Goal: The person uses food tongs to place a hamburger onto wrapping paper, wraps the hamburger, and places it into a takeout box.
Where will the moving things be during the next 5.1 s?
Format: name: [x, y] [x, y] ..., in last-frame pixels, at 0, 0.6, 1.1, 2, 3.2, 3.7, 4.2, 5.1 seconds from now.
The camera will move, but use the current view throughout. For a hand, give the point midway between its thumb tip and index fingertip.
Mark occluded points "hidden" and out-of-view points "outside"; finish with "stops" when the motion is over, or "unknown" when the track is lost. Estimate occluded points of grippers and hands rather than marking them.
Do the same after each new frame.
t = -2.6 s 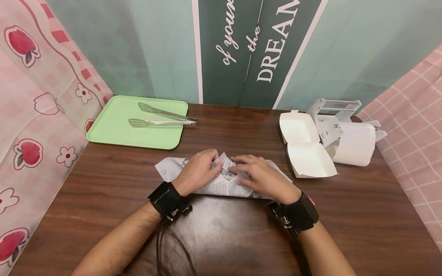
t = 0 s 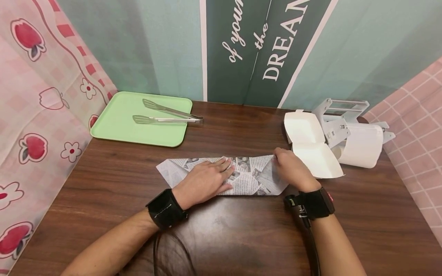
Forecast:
left hand: [238, 178] [238, 178] [237, 179] [240, 178] [248, 184] stops
right hand: [280, 160] [281, 166] [282, 160] [279, 155] [277, 160] [275, 163] [270, 169] [257, 160]

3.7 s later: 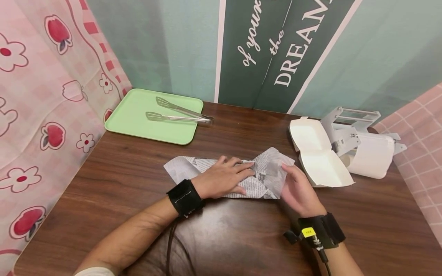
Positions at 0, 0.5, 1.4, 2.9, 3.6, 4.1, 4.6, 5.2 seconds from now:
hamburger in newsprint wrapping paper: [247, 180] [249, 180] [243, 180] [225, 180] [222, 178] [221, 177] [221, 179] [218, 173]
left hand: [256, 185] [257, 182] [256, 182] [234, 180] [233, 172] [232, 169] [230, 170] [201, 157]
right hand: [285, 166] [279, 172] [266, 162] [244, 170] [236, 169] [232, 168] [230, 167] unknown

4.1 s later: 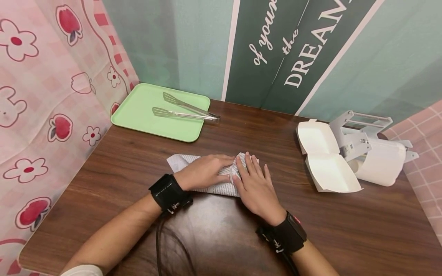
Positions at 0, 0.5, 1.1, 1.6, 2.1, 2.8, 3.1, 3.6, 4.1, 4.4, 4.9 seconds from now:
hamburger in newsprint wrapping paper: [228, 177] [228, 179] [225, 172] [225, 171] [227, 170] [231, 166] [232, 165] [234, 164] [240, 166] [240, 166] [249, 165]
left hand: [239, 169] [238, 170] [208, 156] [188, 159] [200, 153] [211, 161] [214, 153] [227, 155] [241, 153] [244, 154] [253, 160]

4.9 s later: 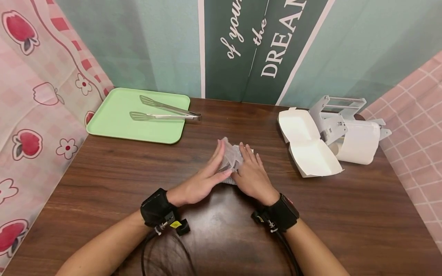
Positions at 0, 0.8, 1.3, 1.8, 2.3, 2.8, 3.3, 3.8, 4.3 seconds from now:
hamburger in newsprint wrapping paper: [230, 161] [229, 166] [228, 169] [226, 169] [222, 171] stops
left hand: [231, 155] [231, 167] [228, 167] [228, 168] [228, 172] [224, 174] [224, 178] stops
right hand: [233, 158] [229, 166] [236, 154] [232, 157] [232, 164] [233, 166] [232, 167] [249, 155] [300, 136]

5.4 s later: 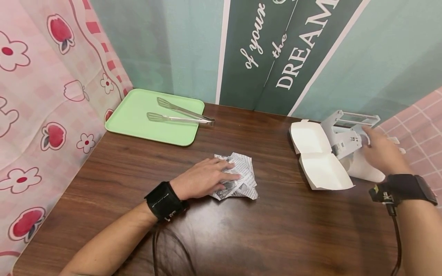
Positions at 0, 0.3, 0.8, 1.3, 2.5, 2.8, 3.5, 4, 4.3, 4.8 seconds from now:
blue and white sticker label: hidden hidden [364, 137] [364, 138] [367, 142] [369, 141] [370, 137] [374, 136] stops
right hand: [373, 133] [372, 140] [379, 145] [376, 141] [372, 142] [372, 139] [374, 136] [382, 136] [386, 137] [391, 138]

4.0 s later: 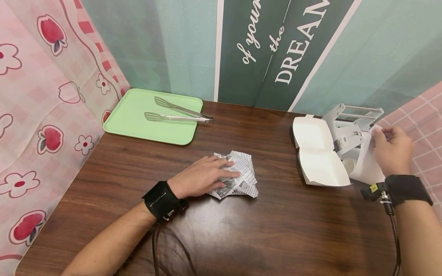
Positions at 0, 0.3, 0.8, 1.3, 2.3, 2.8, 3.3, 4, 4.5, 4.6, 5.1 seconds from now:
blue and white sticker label: [377, 130] [382, 128] [380, 129] [390, 131] [404, 131] [406, 131] [405, 130] [407, 132] [402, 128] [398, 126] [361, 118]
right hand: [386, 130] [390, 130] [395, 131] [411, 132] [426, 128] [426, 126] [426, 125] [428, 124] [422, 123] [418, 122] [377, 119]

